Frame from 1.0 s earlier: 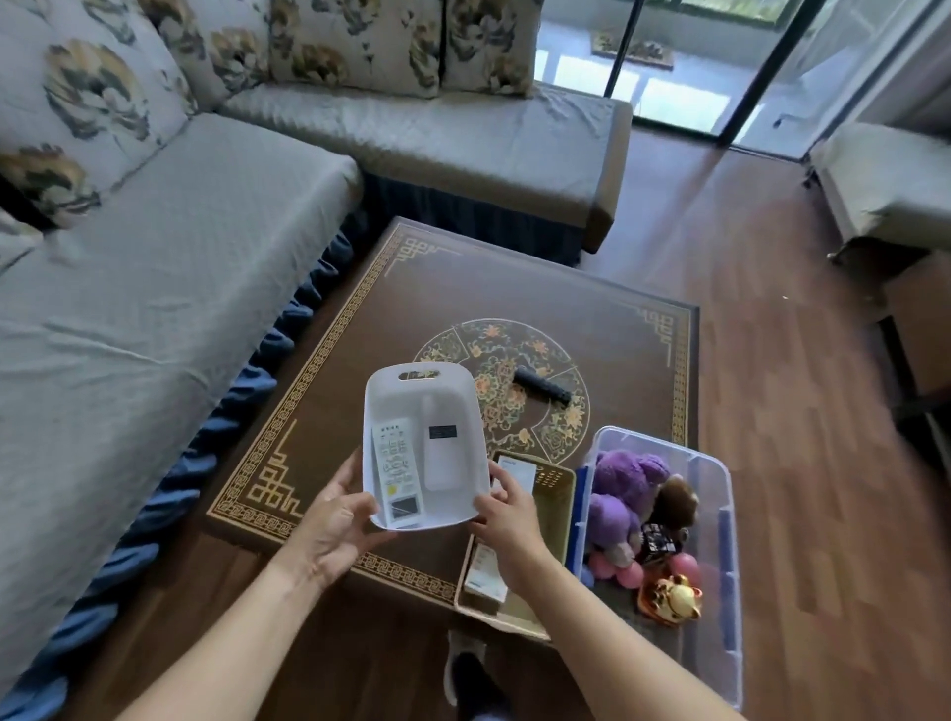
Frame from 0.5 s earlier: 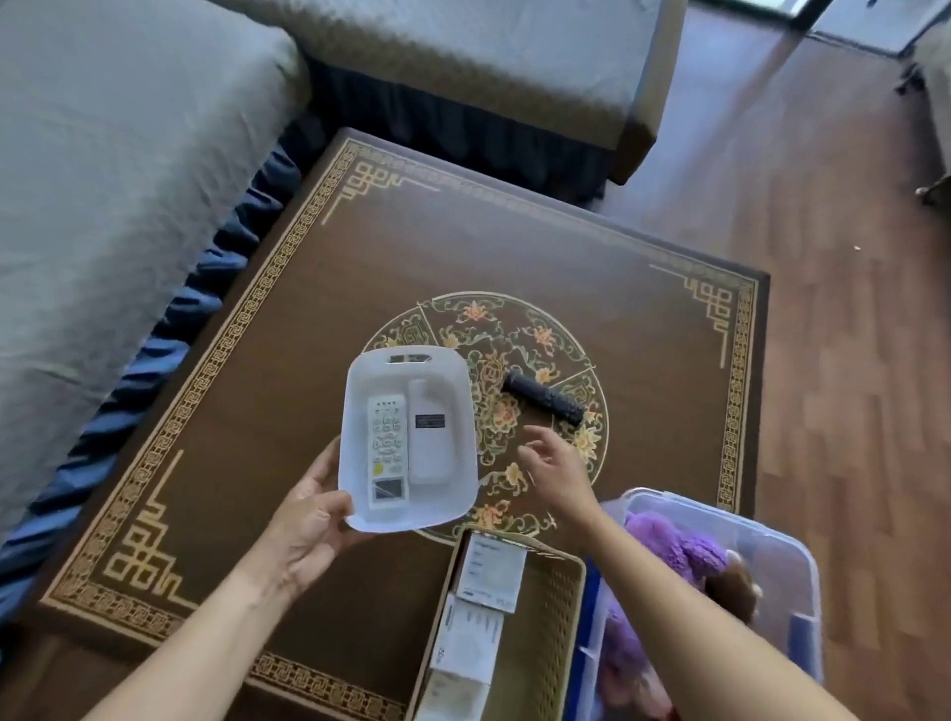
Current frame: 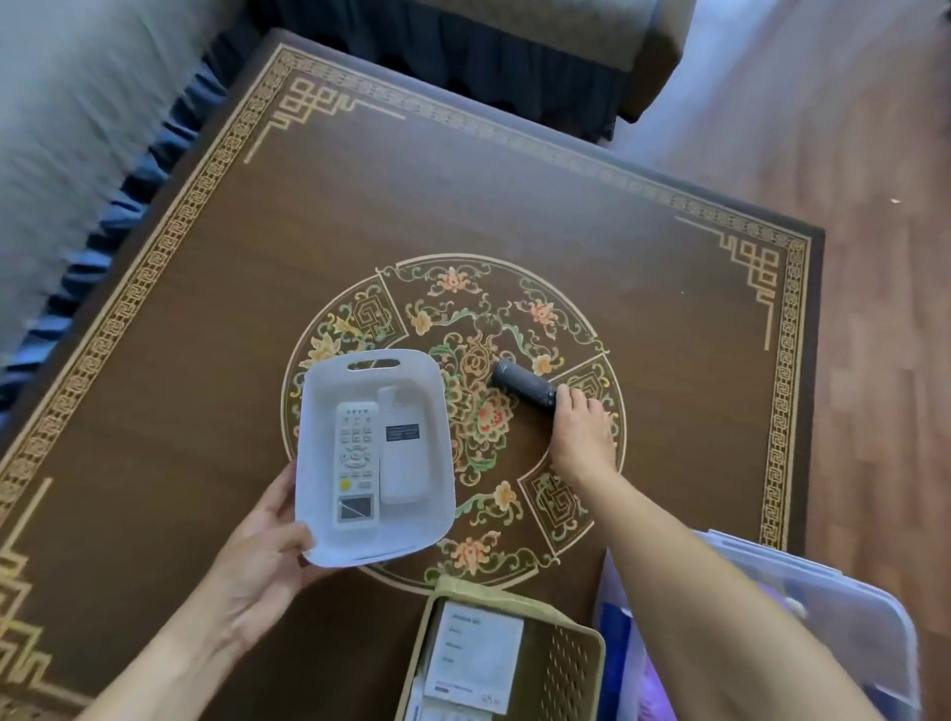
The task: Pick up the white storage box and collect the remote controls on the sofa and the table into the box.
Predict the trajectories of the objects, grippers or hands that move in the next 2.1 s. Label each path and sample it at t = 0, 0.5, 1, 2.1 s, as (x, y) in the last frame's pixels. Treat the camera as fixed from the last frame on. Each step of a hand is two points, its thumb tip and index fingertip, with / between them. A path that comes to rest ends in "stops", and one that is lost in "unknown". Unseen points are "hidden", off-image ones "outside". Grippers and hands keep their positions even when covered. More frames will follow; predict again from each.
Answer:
white storage box: (374, 458) (363, 450) (272, 544) outside
black remote control: (535, 389) (470, 378) (297, 511) outside
left hand: (320, 554)/(325, 453) (316, 550)/(311, 450) (185, 683)/(203, 542) outside
right hand: (567, 424)/(564, 384) (451, 431)/(466, 432) (280, 579)/(304, 550) outside

